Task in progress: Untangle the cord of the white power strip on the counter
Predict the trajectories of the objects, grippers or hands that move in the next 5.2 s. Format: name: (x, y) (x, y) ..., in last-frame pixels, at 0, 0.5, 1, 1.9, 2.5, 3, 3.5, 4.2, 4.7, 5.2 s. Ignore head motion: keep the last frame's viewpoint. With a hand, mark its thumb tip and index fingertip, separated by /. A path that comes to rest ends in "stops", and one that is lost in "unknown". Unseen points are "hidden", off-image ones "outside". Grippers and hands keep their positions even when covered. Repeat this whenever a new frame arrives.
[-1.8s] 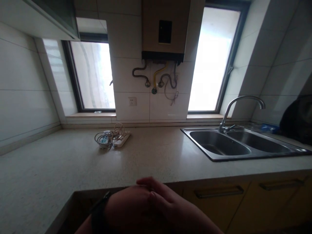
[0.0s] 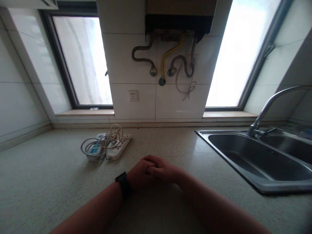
left hand: (156, 174)/(160, 177) (156, 178)/(159, 178) (155, 179)/(159, 178) (155, 181)/(161, 180) (156, 182)/(164, 180) (155, 183)/(163, 179) (156, 185)/(161, 178) (158, 183)/(164, 179) (158, 180)/(164, 175) (157, 178)/(163, 174)
right hand: (148, 172)/(141, 162) (148, 174)/(144, 164) (148, 176)/(140, 162) (150, 178)/(144, 164) (150, 179)/(141, 162) (151, 185)/(139, 160) (152, 189)/(138, 163) (152, 183)/(139, 162) (150, 182)/(140, 160) (146, 181)/(140, 159)

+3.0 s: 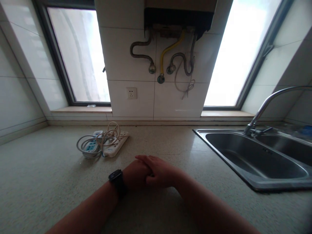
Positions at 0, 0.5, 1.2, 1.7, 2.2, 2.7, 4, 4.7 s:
white power strip with cord: (117, 144) (117, 144) (117, 144) (117, 144) (117, 144) (117, 144) (128, 134) (136, 130)
left hand: (152, 181)/(160, 176) (152, 182)/(158, 175) (155, 180)/(161, 176) (154, 177)/(161, 173) (154, 175)/(159, 172) (140, 154)/(139, 156) (128, 141)/(123, 131) (133, 141)/(133, 132)
right hand: (147, 182)/(136, 158) (148, 186)/(134, 161) (148, 180)/(136, 159) (147, 179)/(136, 158) (142, 178)/(137, 157) (143, 172)/(139, 150) (144, 176)/(138, 161) (153, 150)/(157, 141)

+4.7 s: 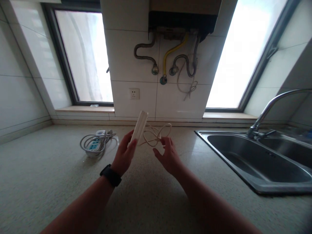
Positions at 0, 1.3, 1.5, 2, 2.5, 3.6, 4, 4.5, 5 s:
white power strip with cord: (139, 130) (136, 138) (132, 135) (123, 133) (128, 134) (125, 131) (128, 130) (128, 132) (137, 140)
left hand: (136, 141)/(136, 132) (132, 140)/(142, 139) (129, 137)/(138, 137) (125, 136)/(131, 133) (132, 139)/(136, 134) (130, 135)/(132, 131) (133, 137)/(134, 132) (143, 143)/(137, 135) (146, 147)/(147, 141)
right hand: (155, 150)/(159, 142) (160, 147)/(163, 147) (164, 141)/(168, 144) (170, 138)/(173, 137) (162, 147)/(159, 136) (162, 144)/(162, 146) (163, 140)/(163, 143) (158, 142)/(159, 145) (156, 151)/(154, 142)

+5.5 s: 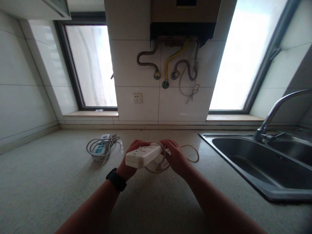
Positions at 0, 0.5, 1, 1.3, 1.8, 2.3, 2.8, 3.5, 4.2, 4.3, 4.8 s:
white power strip with cord: (145, 155) (162, 132) (182, 120) (186, 121) (184, 123) (149, 139) (153, 161) (146, 168) (187, 120) (198, 118) (190, 123)
left hand: (149, 154)/(150, 146) (130, 139)/(128, 134) (131, 144)/(130, 139) (134, 146)/(133, 138) (156, 168)/(158, 165) (152, 157)/(152, 156) (149, 152)/(150, 142) (141, 146)/(139, 150) (132, 140)/(135, 136) (137, 143)/(138, 137) (145, 154)/(151, 142)
right hand: (162, 151)/(158, 145) (175, 139)/(175, 134) (184, 133)/(184, 132) (182, 133)/(182, 133) (172, 138)/(174, 135) (162, 148)/(160, 143) (159, 154)/(157, 161) (154, 172)/(153, 159) (191, 131)/(189, 131) (194, 130)/(194, 129) (183, 134)/(183, 130)

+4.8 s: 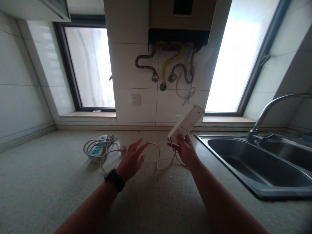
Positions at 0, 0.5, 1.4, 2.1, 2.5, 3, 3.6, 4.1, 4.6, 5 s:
white power strip with cord: (186, 125) (164, 129) (156, 152) (148, 155) (147, 155) (148, 155) (143, 147) (141, 148) (139, 147) (146, 152)
left hand: (142, 155)/(148, 143) (166, 179)/(167, 164) (150, 156)/(151, 155) (140, 146)/(141, 146) (139, 145)/(140, 145) (132, 144)/(135, 142) (153, 160)/(152, 164) (155, 165)/(156, 168) (146, 158)/(151, 161) (135, 146)/(140, 148)
right hand: (179, 135)/(179, 132) (165, 143)/(170, 138) (161, 152)/(164, 158) (178, 191)/(173, 176) (170, 193)/(164, 178) (175, 174)/(170, 162) (171, 152)/(172, 152) (167, 152)/(169, 157) (170, 144)/(173, 150) (181, 142)/(185, 149)

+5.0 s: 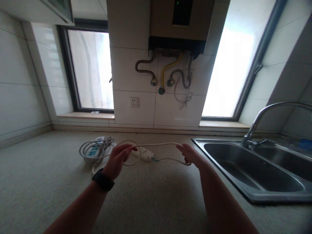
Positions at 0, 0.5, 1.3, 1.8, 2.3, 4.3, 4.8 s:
left hand: (131, 148)/(136, 151) (136, 151)/(138, 154) (155, 199)/(162, 195) (144, 160)/(144, 147) (136, 161)/(139, 150) (144, 158)/(145, 146) (136, 159)/(138, 148)
right hand: (177, 145)/(181, 152) (184, 145)/(187, 157) (190, 135)/(188, 138) (191, 133)/(185, 137) (199, 132)/(191, 138) (153, 150)/(149, 149) (165, 147)/(160, 149)

